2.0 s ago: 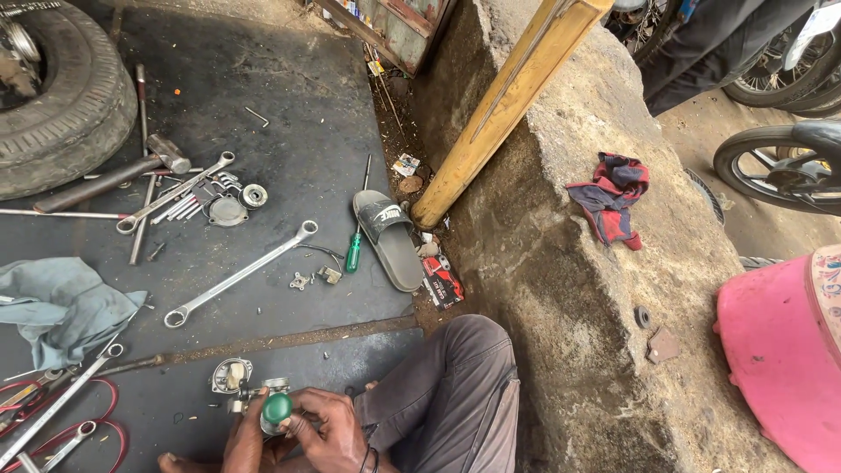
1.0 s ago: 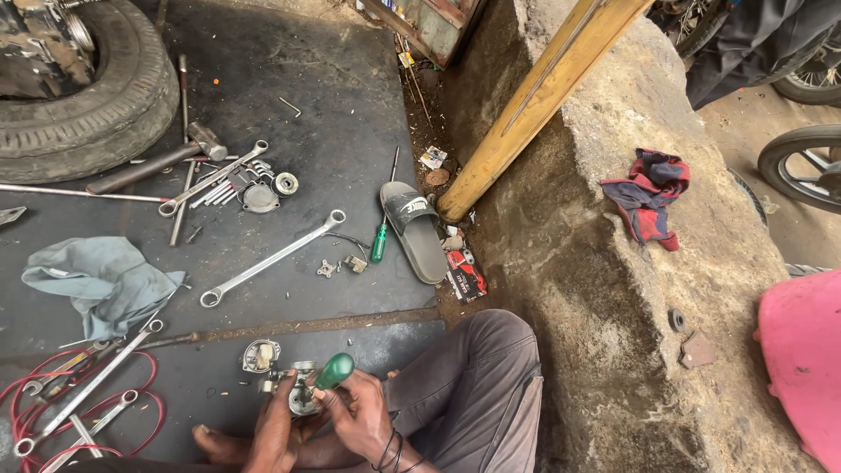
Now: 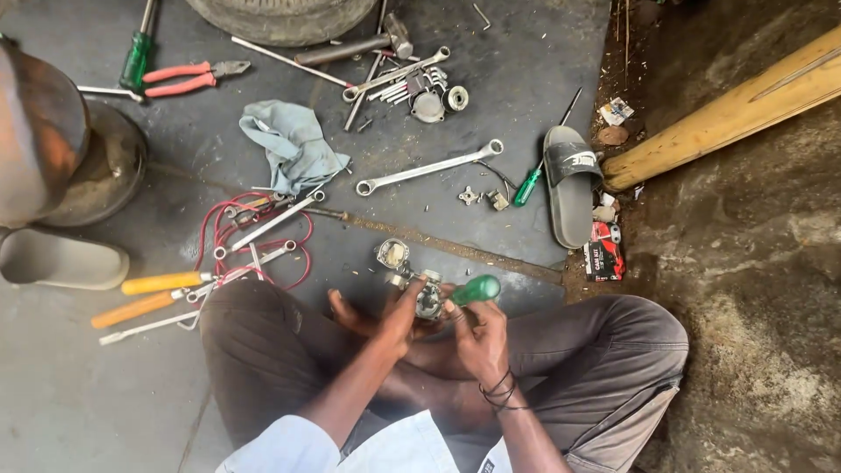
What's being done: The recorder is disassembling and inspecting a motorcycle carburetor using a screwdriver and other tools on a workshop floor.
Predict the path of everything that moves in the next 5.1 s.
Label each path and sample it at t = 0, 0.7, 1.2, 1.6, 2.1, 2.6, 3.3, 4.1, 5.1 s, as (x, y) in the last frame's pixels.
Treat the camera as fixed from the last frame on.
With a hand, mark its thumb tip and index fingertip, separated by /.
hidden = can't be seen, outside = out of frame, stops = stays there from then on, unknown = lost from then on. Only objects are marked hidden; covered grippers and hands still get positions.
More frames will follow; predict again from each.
green-handled screwdriver: (470, 292) (489, 302) (496, 285) (487, 294) (487, 296) (502, 282) (452, 285) (476, 259) (463, 256)
metal carburetor body: (427, 297) (427, 291) (429, 289) (429, 290) (427, 288) (427, 287) (429, 289) (418, 280) (416, 273)
left hand: (423, 279)/(428, 282) (423, 273)/(422, 274) (424, 272)/(423, 275) (425, 273)/(421, 275) (422, 270)/(421, 273) (423, 268)/(418, 273) (429, 270)/(434, 274) (409, 259)/(413, 261) (412, 258)/(410, 259)
right hand: (448, 307)/(451, 305) (452, 302)/(453, 295) (459, 295)/(490, 252) (451, 299)/(458, 277) (457, 299)/(476, 259) (480, 292)/(484, 279) (440, 299)/(444, 293) (457, 264)/(459, 268) (434, 261)/(443, 267)

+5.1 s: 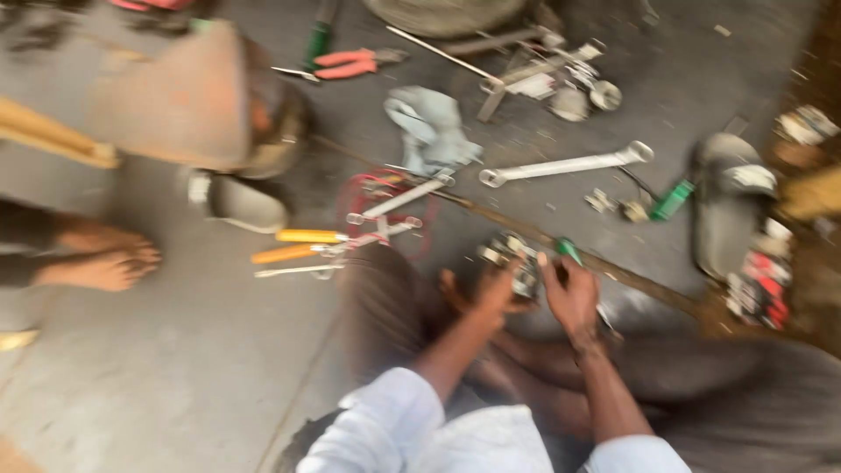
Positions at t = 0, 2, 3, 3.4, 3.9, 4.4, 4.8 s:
green-handled screwdriver: (576, 265) hidden (556, 233) (551, 228) stops
metal carburetor body: (519, 272) hidden (497, 242) stops
left hand: (519, 257)/(514, 257) (379, 219)/(383, 221) (496, 223)/(486, 226) (496, 226)/(487, 227) stops

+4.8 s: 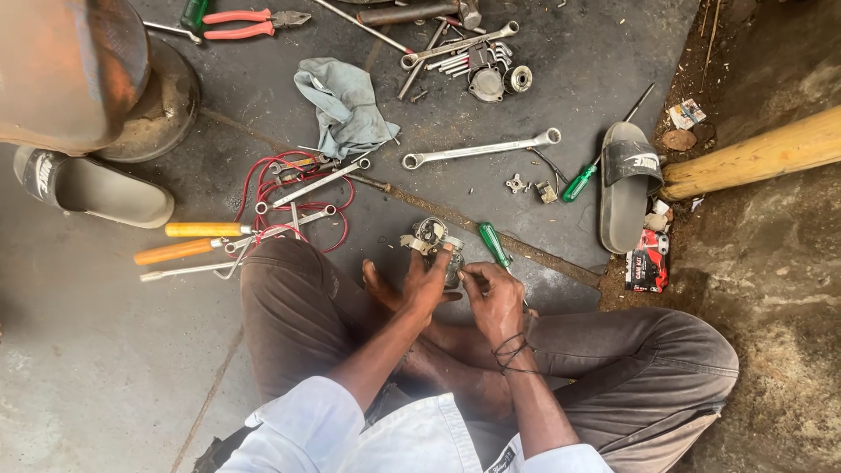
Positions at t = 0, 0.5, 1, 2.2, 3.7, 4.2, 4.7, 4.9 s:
metal carburetor body: (448, 260) (451, 262) (452, 261) (453, 262) (409, 235) (411, 233) stops
cream plastic carburetor float: (431, 230) (431, 230) (431, 230) (431, 230) (431, 230) (438, 239) (460, 244) (474, 260)
left hand: (448, 247)/(427, 244) (452, 248)/(427, 244) (454, 248)/(424, 244) (454, 248)/(425, 246) (397, 217)/(400, 221) (401, 216)/(403, 221) (403, 215)/(410, 220) (403, 214)/(410, 219)
right hand: (462, 275)/(466, 268) (465, 267)/(471, 273) (465, 268)/(472, 279) (463, 263)/(472, 280) (453, 249)/(456, 234) (446, 243)/(447, 226) (473, 238)/(472, 229) (483, 249)/(477, 243)

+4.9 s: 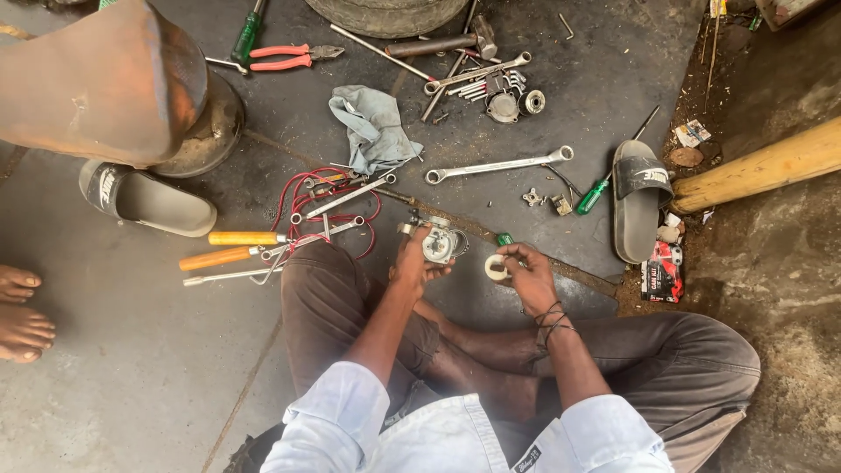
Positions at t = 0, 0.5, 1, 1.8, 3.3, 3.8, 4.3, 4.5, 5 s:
metal carburetor body: (439, 243) (427, 236) (441, 224) (480, 244) hidden hidden hidden (509, 330) (509, 330)
cream plastic carburetor float: (497, 267) (478, 292) (476, 288) (474, 282) hidden hidden (492, 289) (502, 310) (494, 293)
left hand: (426, 225)/(432, 231) (413, 223)/(414, 227) (420, 220)/(430, 228) (449, 238)/(452, 250) unknown
right hand: (503, 260)/(497, 254) (480, 286)/(473, 279) (458, 262)/(462, 254) (491, 258)/(493, 253) unknown

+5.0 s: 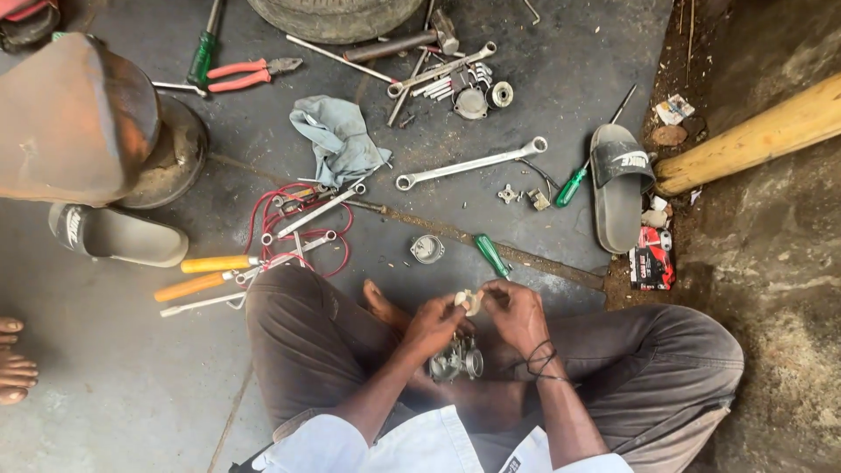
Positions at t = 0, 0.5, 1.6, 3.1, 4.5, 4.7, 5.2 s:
left hand: (468, 306)/(472, 303) (461, 301)/(464, 302) (460, 303)/(470, 312) (467, 305)/(464, 307) (454, 293)/(466, 305) (450, 290)/(464, 306) (446, 290)/(462, 312)
right hand: (485, 297)/(484, 290) (480, 284)/(475, 272) (474, 298)/(469, 292) (473, 293)/(469, 286) (471, 289)/(461, 286) (466, 296)/(456, 284) (471, 287)/(460, 278)

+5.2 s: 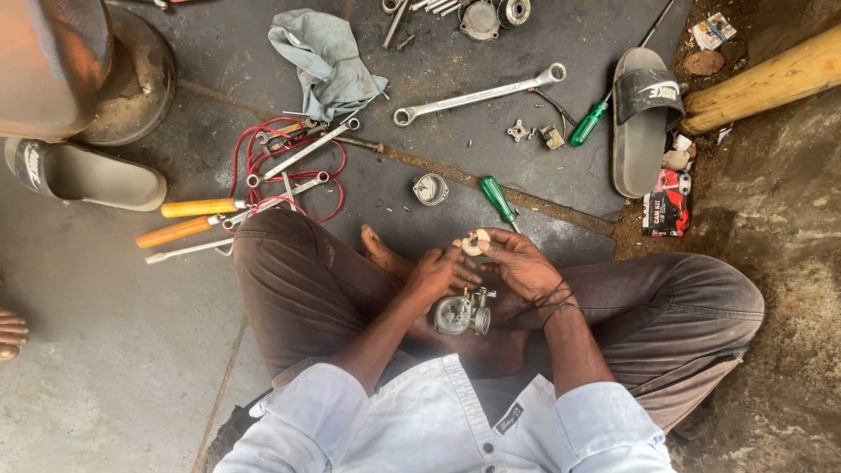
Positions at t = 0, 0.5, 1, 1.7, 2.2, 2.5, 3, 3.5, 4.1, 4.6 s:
metal carburetor body: (460, 314) (457, 314) (458, 312) (458, 283) (454, 252) (461, 252) stops
cream plastic carburetor float: (476, 242) (499, 230) (501, 226) (494, 230) (475, 242) (469, 238) (462, 240) (466, 245) (462, 251) (461, 251)
left hand: (456, 245)/(472, 268) (483, 285)/(467, 277) (486, 294)/(468, 278) (455, 246)/(465, 256) (431, 225)/(442, 235) (437, 228)/(448, 238) stops
right hand: (483, 243)/(472, 234) (515, 222)/(494, 224) (519, 216)/(494, 223) (513, 216)/(491, 225) (487, 235)/(475, 238) (475, 239)/(472, 237) (469, 246)/(468, 239) (464, 254)/(468, 231) (459, 261)/(463, 237) (458, 263)/(464, 240)

